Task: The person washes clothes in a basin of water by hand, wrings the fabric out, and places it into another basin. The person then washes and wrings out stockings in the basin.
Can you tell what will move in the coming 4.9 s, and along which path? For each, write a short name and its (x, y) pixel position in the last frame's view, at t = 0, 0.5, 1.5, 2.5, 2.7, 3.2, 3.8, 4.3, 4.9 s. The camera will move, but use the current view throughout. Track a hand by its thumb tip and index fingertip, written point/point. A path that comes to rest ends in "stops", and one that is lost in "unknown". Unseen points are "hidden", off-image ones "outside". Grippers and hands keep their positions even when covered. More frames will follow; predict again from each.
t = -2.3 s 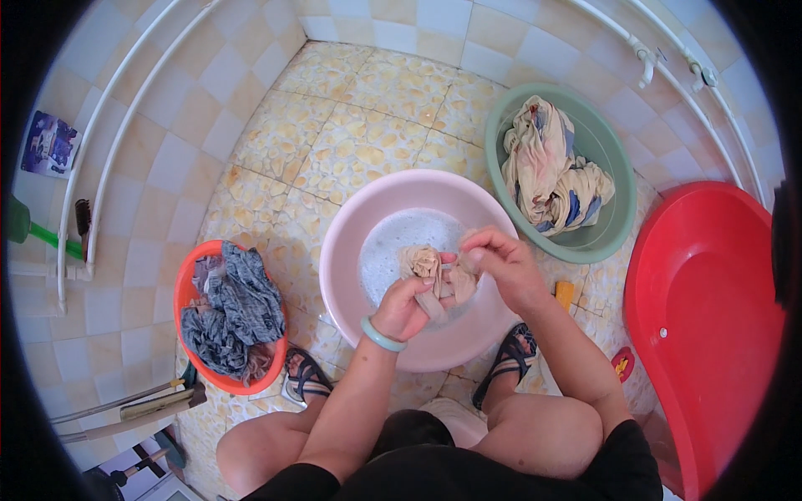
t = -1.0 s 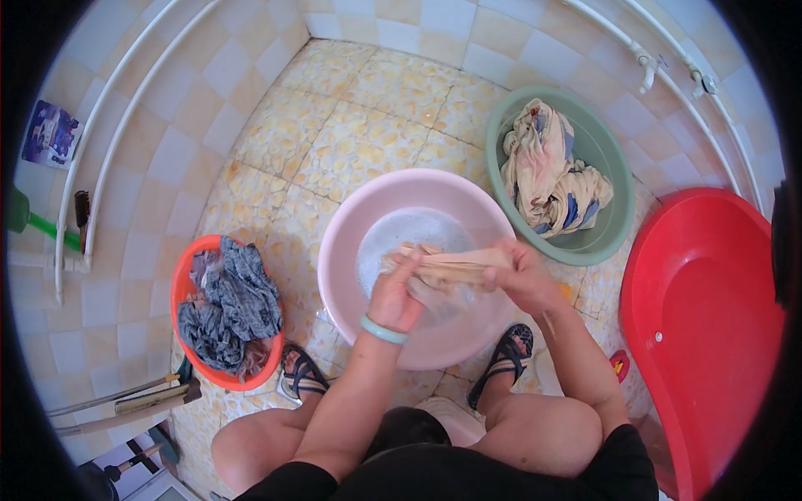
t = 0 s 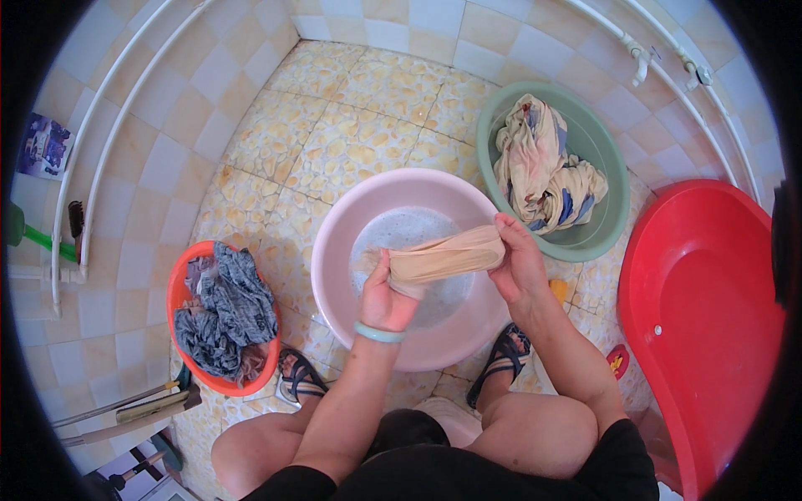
beige stockings: (441, 257) (419, 262) (392, 280) (405, 289) (439, 292) (412, 291) (435, 295) (419, 291) (436, 300)
left hand: (382, 248)/(408, 243) (416, 263)/(434, 260) (407, 266)/(420, 264) (397, 277)/(409, 267) (423, 268)/(434, 268) (401, 270)/(418, 270) (422, 262)/(437, 261) (401, 276)/(416, 270) (424, 271)/(436, 270)
right hand: (501, 219)/(496, 216) (398, 285)/(409, 284) (398, 281)/(400, 267) (391, 296)/(390, 286) (416, 262)/(413, 253) (398, 293)/(390, 282) (416, 263)/(412, 252) (394, 304)/(390, 295) (416, 269)/(414, 263)

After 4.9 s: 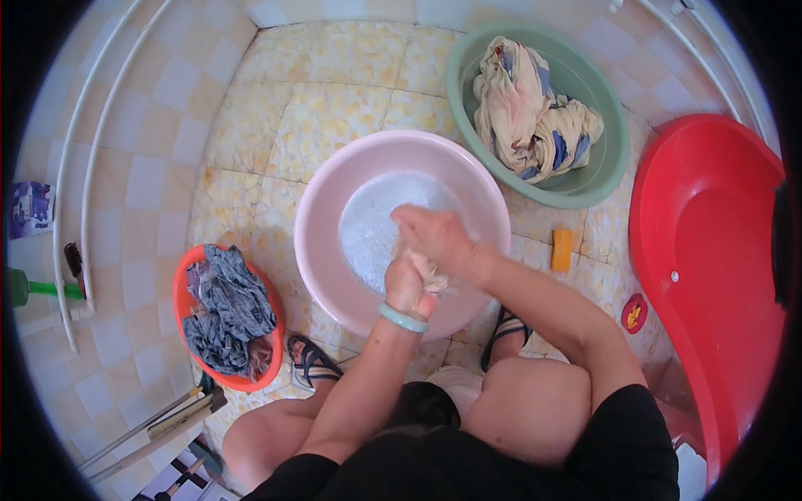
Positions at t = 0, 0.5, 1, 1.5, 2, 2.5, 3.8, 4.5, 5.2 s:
beige stockings: (425, 267) (384, 257) (388, 276) (428, 262) (444, 234) (405, 243) (415, 268) stops
left hand: (409, 238)/(423, 233) (386, 241)/(400, 235) (390, 233)/(410, 232) (399, 231)/(422, 225) (418, 239)/(435, 241) (380, 229)/(393, 221) (407, 243)/(420, 242) (412, 243)/(420, 236) (399, 238)/(412, 233)
right hand: (396, 237)/(393, 232) (369, 277)/(369, 271) (381, 250)/(378, 246) (404, 218)/(404, 219) (454, 160)/(441, 168) (413, 204)/(407, 218) (382, 245)/(383, 241) (384, 240)/(383, 237) (381, 242)/(388, 243)

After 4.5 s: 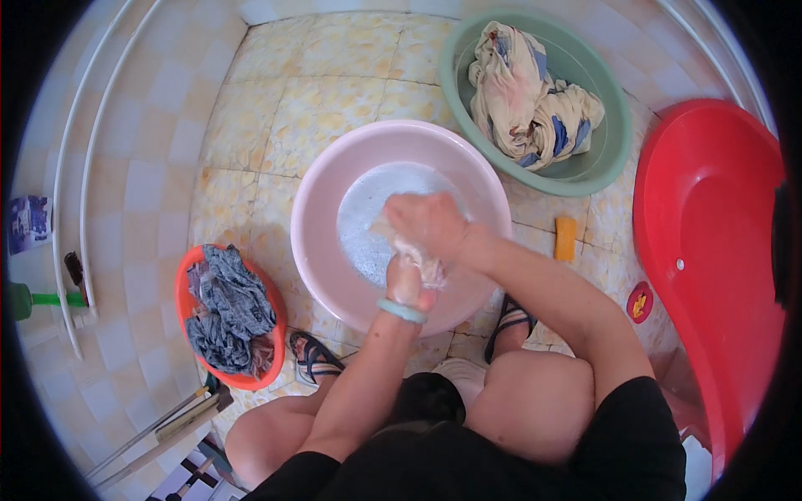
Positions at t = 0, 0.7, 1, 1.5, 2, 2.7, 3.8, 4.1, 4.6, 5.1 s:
beige stockings: (419, 259) (418, 261) (406, 241) (423, 231) (402, 225) (395, 221) (404, 214) (431, 235) (431, 221) (413, 239)
left hand: (417, 235)/(425, 228) (404, 230)/(416, 225) (398, 234)/(410, 225) (396, 219)/(413, 209) (409, 231)/(406, 207) (368, 222)/(377, 212) (381, 233)/(379, 202) (396, 229)/(416, 216) (400, 224)/(413, 211) (394, 228)/(408, 210)
right hand: (388, 232)/(387, 229) (385, 235)/(392, 235) (380, 253)/(388, 251) (432, 179)/(423, 193) (432, 215)/(422, 200) (444, 223)/(438, 212) (488, 197)/(483, 164) (462, 222)/(449, 185) (475, 204)/(465, 170) (447, 211)/(436, 199)

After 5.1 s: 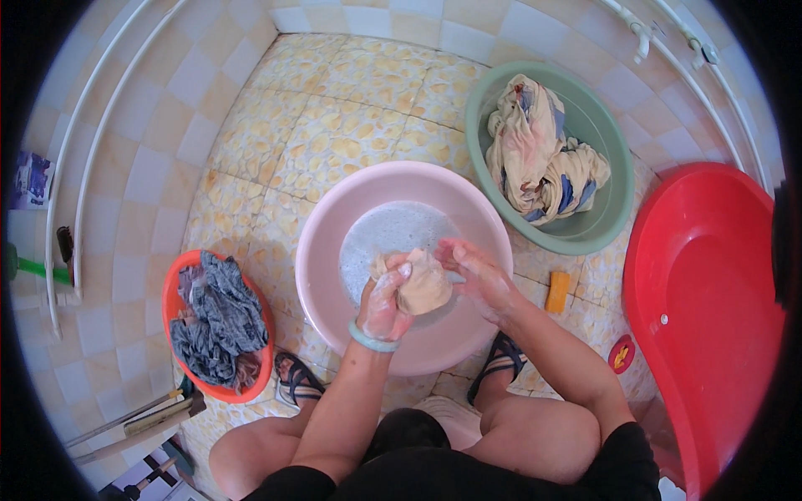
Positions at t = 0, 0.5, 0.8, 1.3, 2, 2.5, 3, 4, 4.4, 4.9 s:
beige stockings: (421, 282) (438, 267) (449, 268) (408, 289) (442, 295) (432, 297) (412, 284) (409, 282) (414, 306) (435, 298)
left hand: (405, 269)/(419, 253) (421, 272)/(426, 256) (423, 272)/(429, 262) (396, 273)/(414, 275) (426, 265)/(441, 267) (425, 274)/(437, 279) (418, 271)/(433, 266) (442, 287)/(447, 284) (450, 286)/(451, 271) (419, 267)/(439, 259)
right hand: (455, 257)/(444, 243) (472, 248)/(461, 244) (476, 232)/(464, 236) (410, 322)/(418, 313) (428, 256)/(429, 264) (409, 274)/(422, 277) (406, 283)/(409, 283) (418, 266)/(420, 267) (396, 298)/(404, 298) (419, 249)/(433, 257)

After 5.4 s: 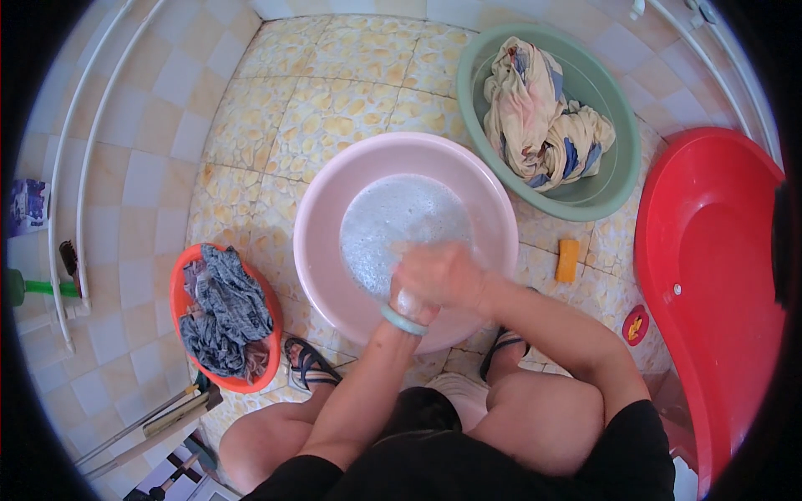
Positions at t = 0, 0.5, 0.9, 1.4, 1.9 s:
beige stockings: (414, 266) (436, 286) (435, 251) (433, 258) (438, 248)
left hand: (426, 254)/(432, 246) (422, 247)/(433, 234) (405, 232)/(429, 225) (428, 257)/(434, 227) (413, 257)/(423, 231)
right hand: (398, 271)/(411, 268) (411, 238)/(418, 246) (441, 199)/(447, 215) (449, 221)/(441, 232) (470, 214)/(461, 213)

